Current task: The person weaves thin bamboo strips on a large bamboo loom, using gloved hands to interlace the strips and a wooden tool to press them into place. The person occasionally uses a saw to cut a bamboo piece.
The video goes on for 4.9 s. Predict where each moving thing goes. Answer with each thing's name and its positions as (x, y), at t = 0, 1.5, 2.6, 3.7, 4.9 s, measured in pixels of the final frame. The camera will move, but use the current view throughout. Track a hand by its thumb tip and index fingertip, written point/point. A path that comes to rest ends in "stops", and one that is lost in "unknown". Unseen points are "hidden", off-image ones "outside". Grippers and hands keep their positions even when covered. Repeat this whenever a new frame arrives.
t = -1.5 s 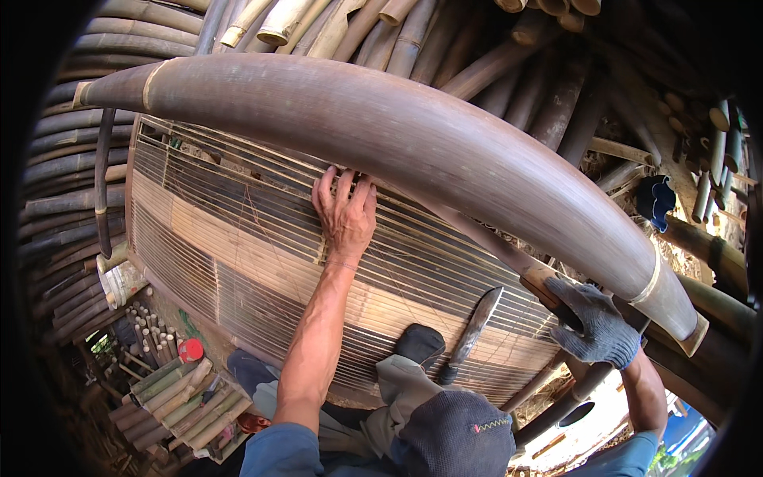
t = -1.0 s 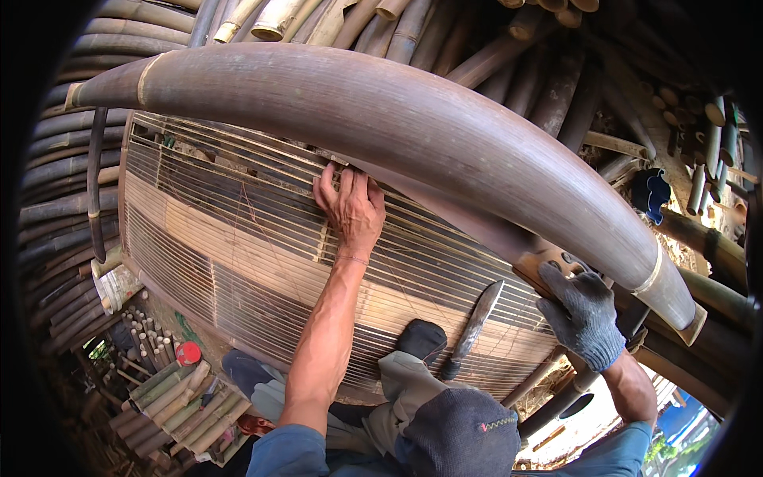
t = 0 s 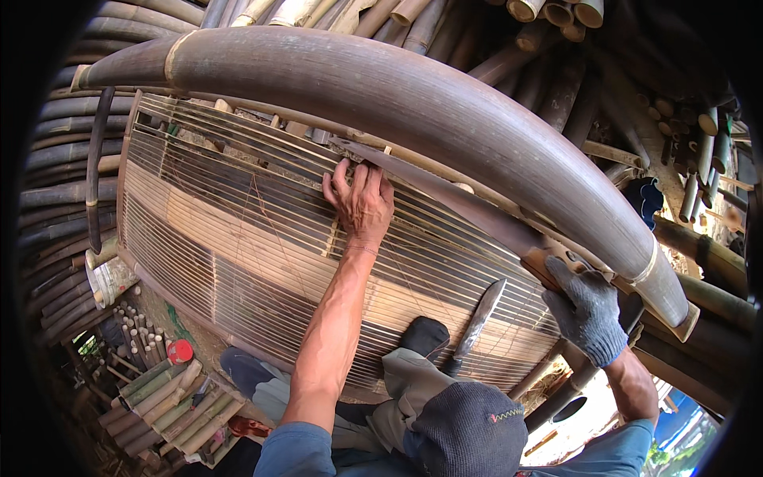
hand saw with wooden handle: (475, 211) (487, 216) (461, 195) (501, 223) (510, 274)
left hand: (381, 179)/(377, 166) (384, 170)/(377, 169) (389, 167)/(382, 166) (382, 165)/(377, 170) (377, 158)/(351, 143)
right hand: (549, 293)/(551, 258) (562, 302)/(568, 263) (525, 264)/(526, 226) (572, 299)/(579, 264) (563, 400)/(584, 363)

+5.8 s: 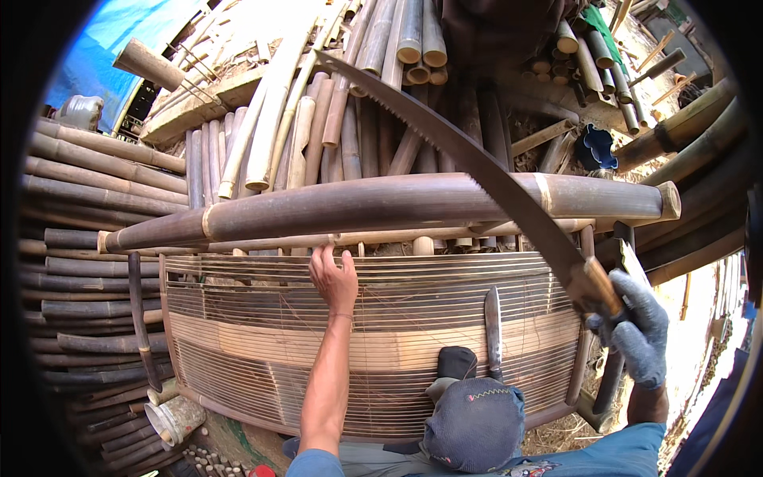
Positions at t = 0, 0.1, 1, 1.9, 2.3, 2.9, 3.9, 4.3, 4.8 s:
hand saw with wooden handle: (507, 191) (536, 138) (285, 130) (302, 123) stops
thin copper wire: hidden hidden hidden hidden hidden (362, 291) (358, 300) (376, 289) (368, 330)
left hand: (345, 254)/(331, 245) (333, 264)/(311, 254) (350, 317)/(333, 315) (337, 289)/(327, 251) (335, 279)/(332, 254) (332, 287)/(335, 270) (356, 318)/(362, 286) (360, 322)/(363, 291) (359, 322)/(358, 287)
right hand: (620, 331)/(613, 281) (638, 283)/(635, 217) (329, 140)/(313, 134) (464, 290)/(459, 292) (470, 264)/(473, 273) (398, 302)/(415, 296) (386, 304)/(389, 314) (414, 281)/(417, 296) (386, 350)/(388, 358)

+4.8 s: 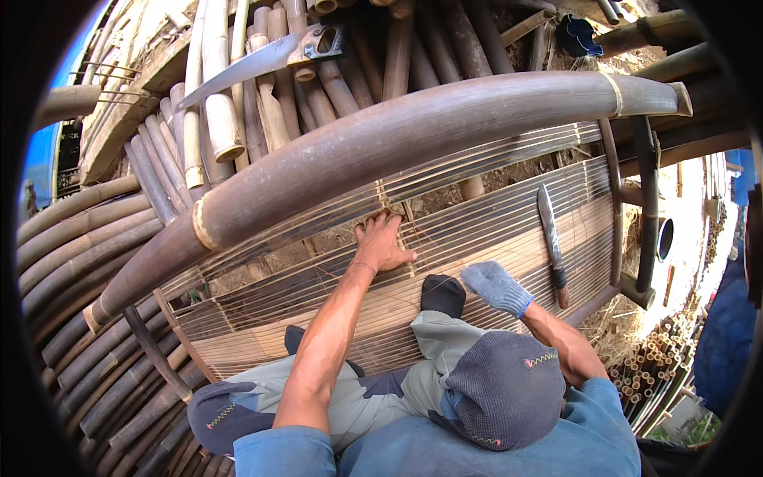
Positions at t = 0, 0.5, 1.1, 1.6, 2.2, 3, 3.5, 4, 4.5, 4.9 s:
machete knife: (552, 244) (552, 244) (577, 256) (616, 270) (607, 241) (583, 346) (606, 296) (615, 230) (612, 240) (612, 240)
thin copper wire: (444, 265) (451, 260) (459, 254) (459, 254) (459, 254) (459, 254) (459, 254) (415, 270) (379, 283) (355, 292)
left hand: (415, 257)/(397, 218) (393, 255)/(393, 217) (330, 274)/(334, 241) (331, 294)/(336, 261) (335, 295)/(341, 267) (566, 213)/(586, 206) (377, 318)/(366, 303) (482, 291)/(472, 284) (378, 258)/(395, 238) (338, 292)/(341, 286)
right hand: (460, 278)/(461, 286) (535, 383)/(540, 384) (561, 293)/(575, 291) (603, 282)/(605, 290) (592, 265)/(599, 265) (564, 360)/(560, 352) (586, 323)/(595, 320) (606, 248)/(624, 242) (658, 316)/(652, 319) (484, 278)/(497, 251)

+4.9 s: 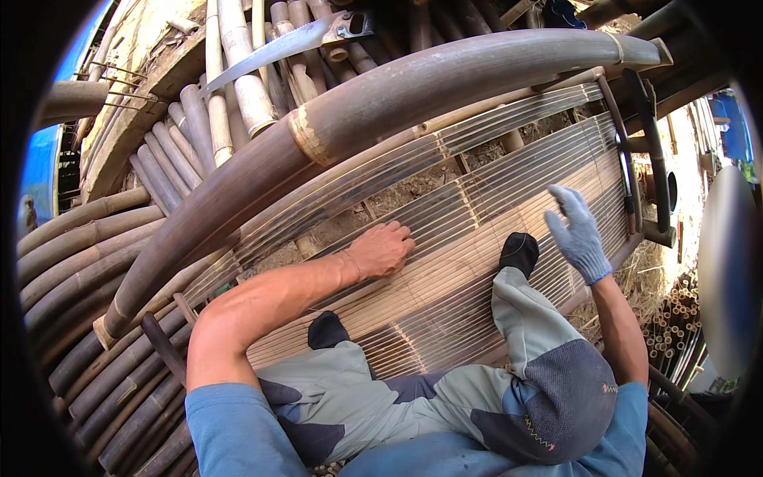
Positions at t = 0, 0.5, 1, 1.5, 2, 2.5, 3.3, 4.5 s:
thin copper wire: (417, 256) (395, 252) (394, 231) (413, 245) (399, 233) (381, 249) (426, 243) (392, 211)
left hand: (403, 256)/(405, 250) (420, 318)/(415, 306) (377, 234)/(362, 230) (387, 231)/(375, 232) (385, 233)/(371, 234) (383, 238)/(370, 239) (410, 252)/(403, 254) (363, 226)/(363, 231)
right hand: (549, 212)/(554, 188) (401, 252)/(402, 242) (405, 236)/(416, 245) (420, 244)/(431, 259) (407, 234)/(423, 241) (386, 268)/(388, 266) (442, 233)/(439, 238) (418, 195)/(421, 194)

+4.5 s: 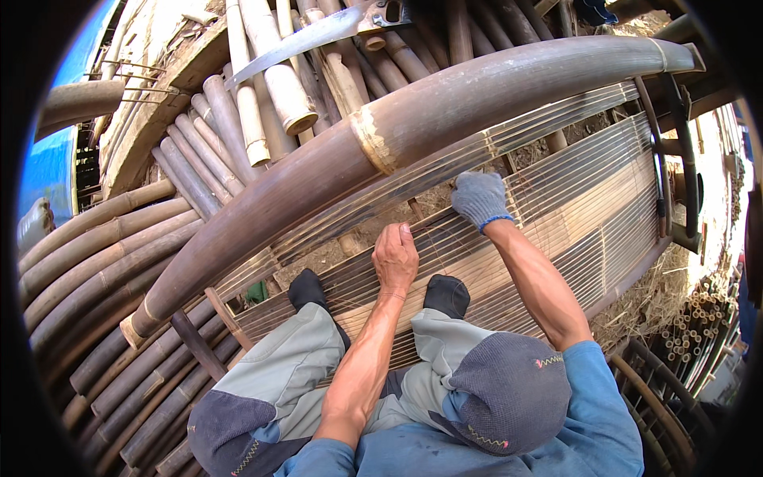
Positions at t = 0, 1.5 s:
thin copper wire: (432, 209) (429, 224)
right hand: (459, 192)/(461, 192) (449, 235)/(450, 216)

